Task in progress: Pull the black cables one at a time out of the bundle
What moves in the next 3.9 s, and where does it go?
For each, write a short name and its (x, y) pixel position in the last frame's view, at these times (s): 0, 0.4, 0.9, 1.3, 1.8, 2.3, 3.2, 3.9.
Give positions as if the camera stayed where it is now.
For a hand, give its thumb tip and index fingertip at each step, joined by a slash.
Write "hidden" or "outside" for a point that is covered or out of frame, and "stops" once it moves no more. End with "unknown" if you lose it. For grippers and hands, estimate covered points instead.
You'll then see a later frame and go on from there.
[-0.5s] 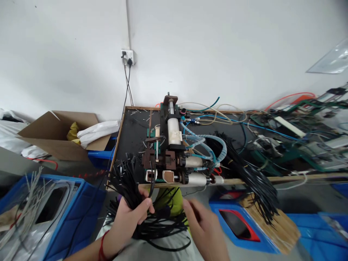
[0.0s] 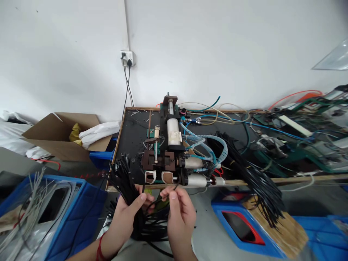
bundle of black cables: (128, 190) (124, 186) (120, 182) (122, 180) (122, 178) (124, 178) (129, 190) (122, 184)
black cable: (171, 191) (147, 197) (143, 201) (159, 195) (160, 190) (158, 190) (150, 188) hidden
left hand: (145, 192)/(142, 192) (145, 188)/(143, 188) (143, 184)/(137, 185) (142, 181)/(138, 176) (138, 179)/(138, 177) (137, 179)/(137, 177) (149, 193)/(143, 196) (142, 182)/(141, 183)
right hand: (174, 190)/(166, 193) (149, 205)/(144, 211) (146, 209)/(144, 222) (164, 200)/(160, 214) (160, 194)/(160, 201) (159, 192)/(158, 200) (190, 227)/(191, 237) unknown

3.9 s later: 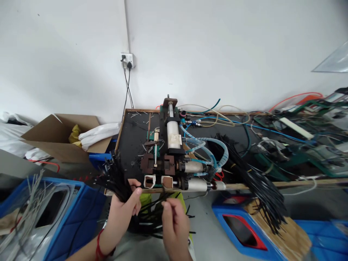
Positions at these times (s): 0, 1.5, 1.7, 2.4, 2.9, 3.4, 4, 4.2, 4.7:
bundle of black cables: (121, 188) (122, 181) (122, 182) (120, 191) (121, 202) (124, 198) (119, 191) (120, 188) (123, 186)
black cable: hidden (157, 191) (157, 192) (157, 193) (142, 191) hidden hidden hidden hidden
black cable: hidden hidden hidden hidden hidden (163, 198) (143, 204) (158, 199) (160, 194)
left hand: (141, 186)/(140, 188) (134, 181)/(137, 184) (136, 182)/(136, 183) (140, 190)/(134, 202) (141, 203)/(135, 212) (141, 196)/(143, 208) (141, 188)/(138, 190) (140, 187)/(137, 180) (142, 186)/(140, 184)

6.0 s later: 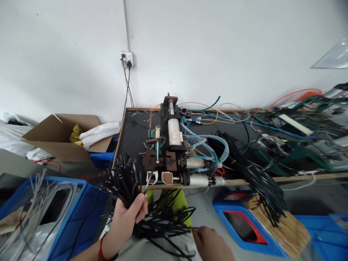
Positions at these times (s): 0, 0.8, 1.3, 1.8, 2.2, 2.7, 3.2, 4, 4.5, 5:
bundle of black cables: (128, 193) (130, 190) (125, 182) (127, 181) (126, 182) (125, 184) (129, 189) (135, 190) (127, 181) (128, 181)
black cable: hidden (148, 193) (165, 192) (163, 189) (161, 189) (159, 189) (147, 183) hidden hidden hidden
black cable: hidden hidden hidden hidden hidden hidden hidden (153, 191) (163, 188) (161, 185)
left hand: (143, 191)/(146, 203) (148, 188)/(146, 185) (143, 180)/(141, 171) (146, 181)/(143, 177) (141, 181)/(142, 177) (142, 182)/(139, 189) (145, 189)/(144, 200) (155, 189)/(152, 187) (144, 179)/(144, 175) (146, 179)/(145, 181)
right hand: (188, 221)/(193, 239) (151, 199)/(148, 205) (167, 195)/(166, 211) (166, 190)/(164, 202) (163, 191)/(162, 202) (161, 191)/(155, 202) (182, 225)/(190, 241) (153, 198)/(149, 208) (166, 189)/(162, 204) (164, 186)/(164, 200)

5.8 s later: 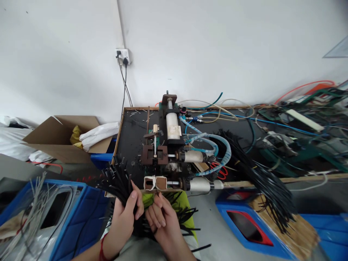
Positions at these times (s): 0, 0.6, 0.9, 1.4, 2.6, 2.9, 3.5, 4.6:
bundle of black cables: (121, 188) (124, 197) (133, 205) (123, 197) (123, 191) (121, 192) (125, 197) (119, 190)
black cable: (157, 192) (141, 188) hidden hidden hidden hidden hidden hidden
black cable: hidden hidden (158, 200) (158, 201) (157, 194) (156, 194) (145, 190) hidden
left hand: (136, 189)/(137, 188) (141, 195)/(140, 205) (153, 208)/(149, 214) (143, 196)/(142, 193) (138, 190)/(138, 188) (140, 189)/(136, 193) (143, 198)/(141, 204) (137, 185)/(140, 188)
right hand: (160, 192)/(158, 207) (171, 225)/(182, 243) (161, 205)/(155, 206) (159, 207)/(152, 215) (158, 195)/(158, 206) (158, 195)/(156, 207) (183, 222)/(185, 237) (163, 196)/(160, 212)

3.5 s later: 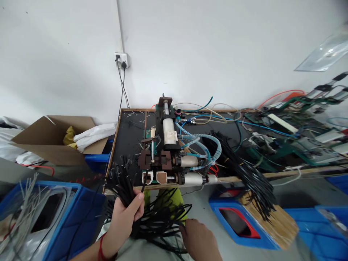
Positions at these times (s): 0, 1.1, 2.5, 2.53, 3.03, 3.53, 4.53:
bundle of black cables: (125, 191) (120, 184) (121, 185) (121, 185) (127, 191) (124, 189) (119, 185)
black cable: hidden (159, 190) (154, 186) (154, 187) (142, 182) hidden hidden
black cable: hidden hidden hidden hidden hidden (164, 194) (156, 191)
left hand: (143, 191)/(140, 198) (137, 179)/(139, 183) (138, 183)/(135, 200) (138, 184)/(136, 199) (144, 190)/(142, 200) unknown
right hand: (179, 216)/(181, 230) (161, 189)/(158, 205) (156, 186)/(152, 201) (156, 187)/(152, 201) (179, 214)/(183, 235) (159, 197)/(151, 202) (157, 194)/(155, 205)

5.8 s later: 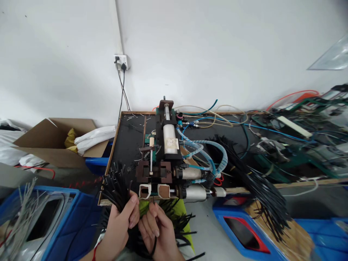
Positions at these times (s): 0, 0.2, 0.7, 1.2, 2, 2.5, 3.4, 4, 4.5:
bundle of black cables: (119, 194) (118, 194) (117, 194) (116, 193) (117, 205) (126, 213) (117, 201) (120, 234) (122, 235)
black cable: hidden hidden hidden hidden hidden (139, 202) (161, 213) (140, 226) hidden
left hand: (137, 193)/(134, 203) (136, 192)/(134, 200) (136, 192)/(133, 198) (130, 193)/(132, 193) (135, 205)/(132, 217) (142, 213)/(138, 221) (130, 198)/(132, 205) (144, 243)/(139, 240) (143, 242)/(137, 242)
right hand: (155, 203)/(153, 216) (154, 201)/(153, 214) (154, 199)/(152, 211) (152, 199)/(151, 210) (171, 228)/(177, 253) (142, 205)/(140, 213) (163, 211)/(157, 215) (137, 232)/(132, 233) (125, 234)/(127, 231)

